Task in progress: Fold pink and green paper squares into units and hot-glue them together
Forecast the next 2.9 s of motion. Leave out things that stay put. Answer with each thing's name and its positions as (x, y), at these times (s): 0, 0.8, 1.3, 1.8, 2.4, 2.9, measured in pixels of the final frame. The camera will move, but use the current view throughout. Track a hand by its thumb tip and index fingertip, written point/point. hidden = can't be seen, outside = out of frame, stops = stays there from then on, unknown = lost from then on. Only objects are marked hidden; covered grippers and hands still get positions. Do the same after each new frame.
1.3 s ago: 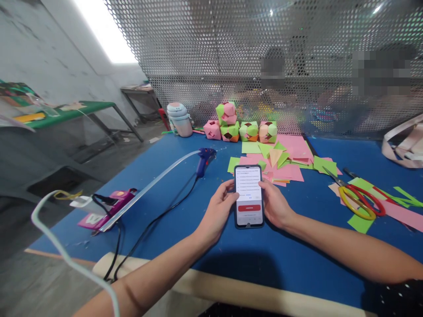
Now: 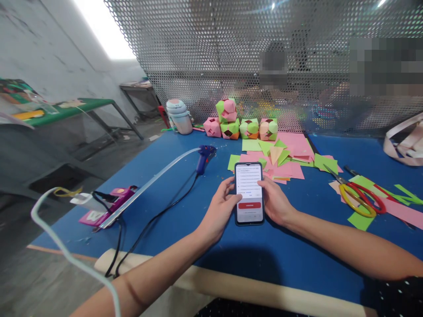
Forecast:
black smartphone: (249, 194) (248, 194) (243, 197) (232, 195) stops
left hand: (242, 195)/(237, 178) (236, 184)/(244, 181) (234, 185)/(239, 184) (226, 184)/(230, 185) (223, 179)/(224, 182) (222, 183)/(226, 186)
right hand: (257, 182)/(253, 176) (259, 177)/(251, 177) (256, 179)/(246, 180) (281, 198)/(277, 199) (292, 211)/(296, 213) (290, 208)/(293, 212)

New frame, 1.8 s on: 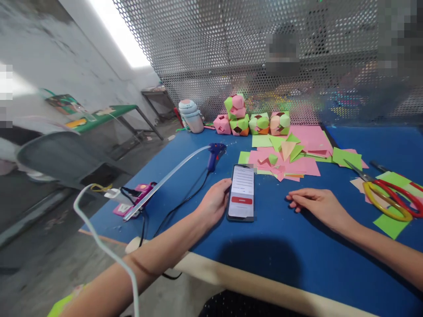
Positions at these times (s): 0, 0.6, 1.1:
right hand: (292, 196)/(288, 197) (306, 210)/(310, 213) (303, 207)/(306, 211)

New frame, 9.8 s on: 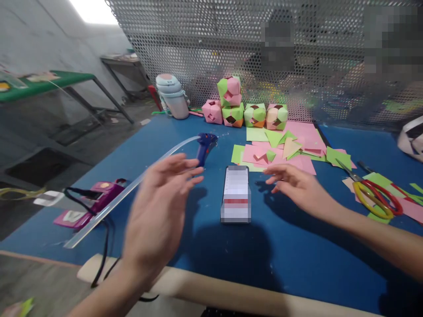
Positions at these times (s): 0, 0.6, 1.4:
right hand: (277, 183)/(271, 172) (258, 193)/(253, 179) (261, 189)/(257, 179)

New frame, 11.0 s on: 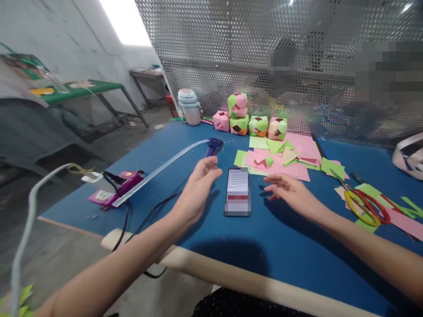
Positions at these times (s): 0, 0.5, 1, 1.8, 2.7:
right hand: (274, 188)/(268, 178) (256, 190)/(251, 180) (258, 177)/(254, 176) (259, 182)/(253, 184) (257, 184)/(249, 182)

